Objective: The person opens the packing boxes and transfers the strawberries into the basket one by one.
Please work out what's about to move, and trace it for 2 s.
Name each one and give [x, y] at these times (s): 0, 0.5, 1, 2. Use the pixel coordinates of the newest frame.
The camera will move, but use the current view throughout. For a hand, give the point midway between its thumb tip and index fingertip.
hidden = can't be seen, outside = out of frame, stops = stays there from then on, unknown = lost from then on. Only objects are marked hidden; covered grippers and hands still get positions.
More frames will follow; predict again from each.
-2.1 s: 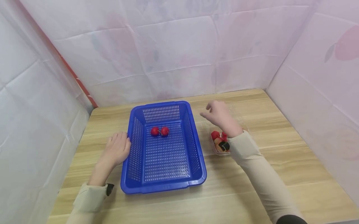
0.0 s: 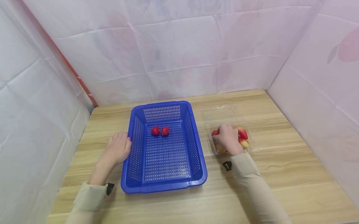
red strawberry: [216, 133] [216, 129] [215, 126] [197, 116]
right hand: [223, 138] [223, 133] [221, 128] [201, 119]

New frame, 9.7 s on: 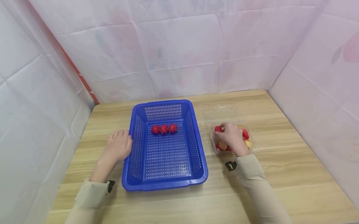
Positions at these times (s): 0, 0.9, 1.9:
red strawberry with pale top: [219, 129] [216, 124] [194, 114]
right hand: [224, 131] [221, 126] [198, 117]

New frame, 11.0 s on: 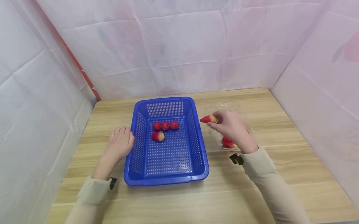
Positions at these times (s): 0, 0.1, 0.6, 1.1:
red strawberry with pale top: [209, 119] [205, 119] [190, 119] [176, 117]
right hand: [216, 124] [213, 123] [197, 123] [182, 119]

